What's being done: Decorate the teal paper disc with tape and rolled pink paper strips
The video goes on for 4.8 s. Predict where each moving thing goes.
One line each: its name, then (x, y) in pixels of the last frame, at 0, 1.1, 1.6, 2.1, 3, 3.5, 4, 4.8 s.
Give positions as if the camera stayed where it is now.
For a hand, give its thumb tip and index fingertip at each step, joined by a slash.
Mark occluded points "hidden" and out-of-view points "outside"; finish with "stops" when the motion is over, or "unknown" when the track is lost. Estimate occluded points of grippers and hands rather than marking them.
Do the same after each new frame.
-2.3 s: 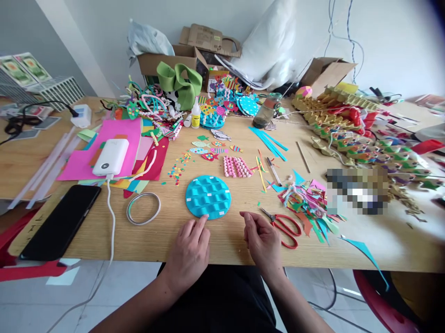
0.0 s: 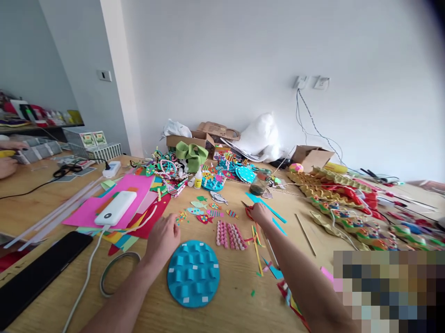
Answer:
teal paper disc with wavy strips: (193, 273) (199, 252) (205, 240) (208, 237) (209, 235) (211, 236) (217, 230) (216, 226)
left hand: (174, 225)/(178, 217) (181, 227)/(182, 230) (190, 229)/(189, 225) (191, 227)/(188, 227) (190, 223)/(190, 222) (192, 224)/(191, 223) (192, 222)/(199, 226) (205, 241)/(206, 235)
right hand: (250, 199)/(256, 209) (231, 237)/(230, 245) (236, 236)/(232, 239) (239, 234)/(234, 230) (230, 241)/(224, 247) (235, 239)/(228, 250) (237, 238)/(228, 245) (232, 241)/(222, 241)

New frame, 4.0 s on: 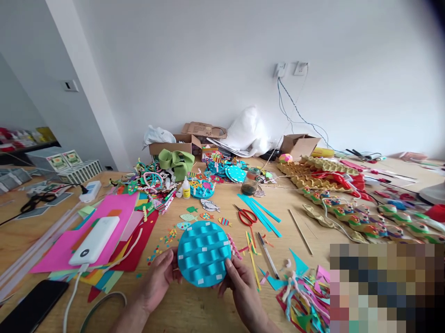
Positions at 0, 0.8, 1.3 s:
left hand: (175, 251)/(186, 251) (191, 271)/(193, 261) (185, 264)/(191, 262)

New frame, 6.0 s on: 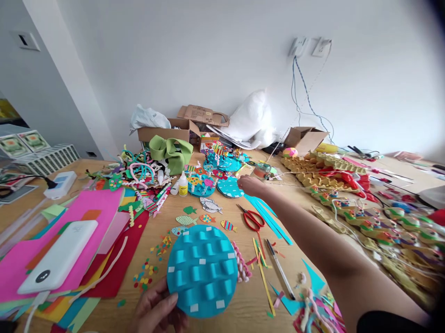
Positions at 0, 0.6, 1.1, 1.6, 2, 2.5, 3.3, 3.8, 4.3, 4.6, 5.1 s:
teal paper disc with wavy strips: (202, 271) (198, 262) (206, 278) (214, 281) (212, 284) (215, 290) (214, 301) (211, 310) (224, 309) stops
left hand: (180, 293)/(186, 287) (179, 298)/(182, 289) (186, 317)/(189, 300) outside/(206, 323) (207, 330)/(203, 326) outside/(197, 330) (175, 299)/(184, 289) (183, 306)/(178, 302) (197, 315)/(193, 319) (200, 319)/(195, 318) (201, 324)/(193, 325)
right hand: (242, 188)/(239, 189) (261, 307)/(254, 310) (225, 326)/(221, 328) (221, 332)/outside outside (257, 302)/(248, 310) (248, 315)/(249, 320) (244, 316)/(234, 302) (229, 319)/(239, 268) (231, 316)/(239, 272) (229, 320)/(239, 271)

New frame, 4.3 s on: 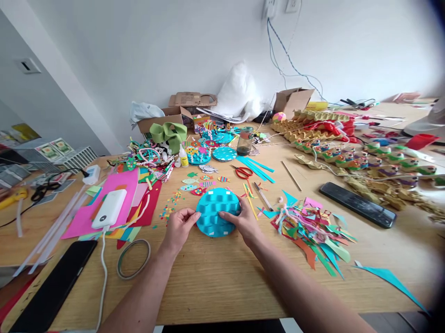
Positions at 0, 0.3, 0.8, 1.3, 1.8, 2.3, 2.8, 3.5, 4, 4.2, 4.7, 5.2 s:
teal paper disc with wavy strips: (218, 212) (219, 212) (219, 213) (217, 225) (213, 236) (217, 248) (215, 248) (217, 231) (189, 198) (189, 197) (191, 190) (198, 191)
left hand: (201, 214)/(200, 219) (203, 215)/(201, 219) (203, 217)/(200, 221) (199, 220)/(194, 224) (197, 218)/(194, 222) (203, 227)/(200, 229) (202, 225)/(199, 228) (202, 218)/(197, 225) (169, 200)/(174, 194) (170, 201)/(175, 194) (174, 198)/(180, 194) (183, 200)/(189, 197)
right hand: (220, 212)/(228, 194) (221, 211)/(229, 197) (220, 213)/(229, 196) (233, 201)/(232, 210) (231, 204)/(230, 217) (221, 218)/(228, 226) (220, 217)/(228, 227) (229, 203)/(233, 215) (246, 212)/(246, 213) (247, 220)/(245, 222) (235, 201)/(238, 206) (230, 202)/(231, 209)

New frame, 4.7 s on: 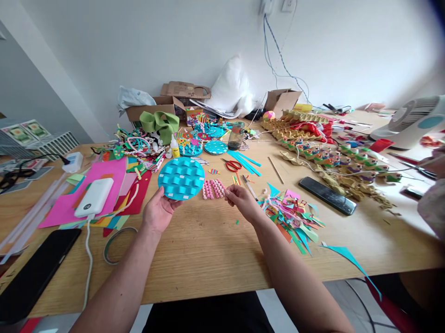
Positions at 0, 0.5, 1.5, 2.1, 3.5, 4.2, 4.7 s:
teal paper disc with wavy strips: (181, 179) (189, 180) (193, 186) (183, 184) (185, 188) (190, 186) (189, 185)
left hand: (164, 187)/(171, 183) (173, 188)/(180, 185) (198, 204)/(196, 195) (193, 201)/(186, 193) (192, 201)/(190, 196) (196, 202)/(197, 200) (198, 204)/(197, 199)
right hand: (224, 189)/(226, 195) (219, 190)/(220, 197) (206, 203)/(207, 206) (201, 209)/(202, 214) (214, 196)/(216, 197) (200, 208)/(201, 212) (202, 208)/(198, 211)

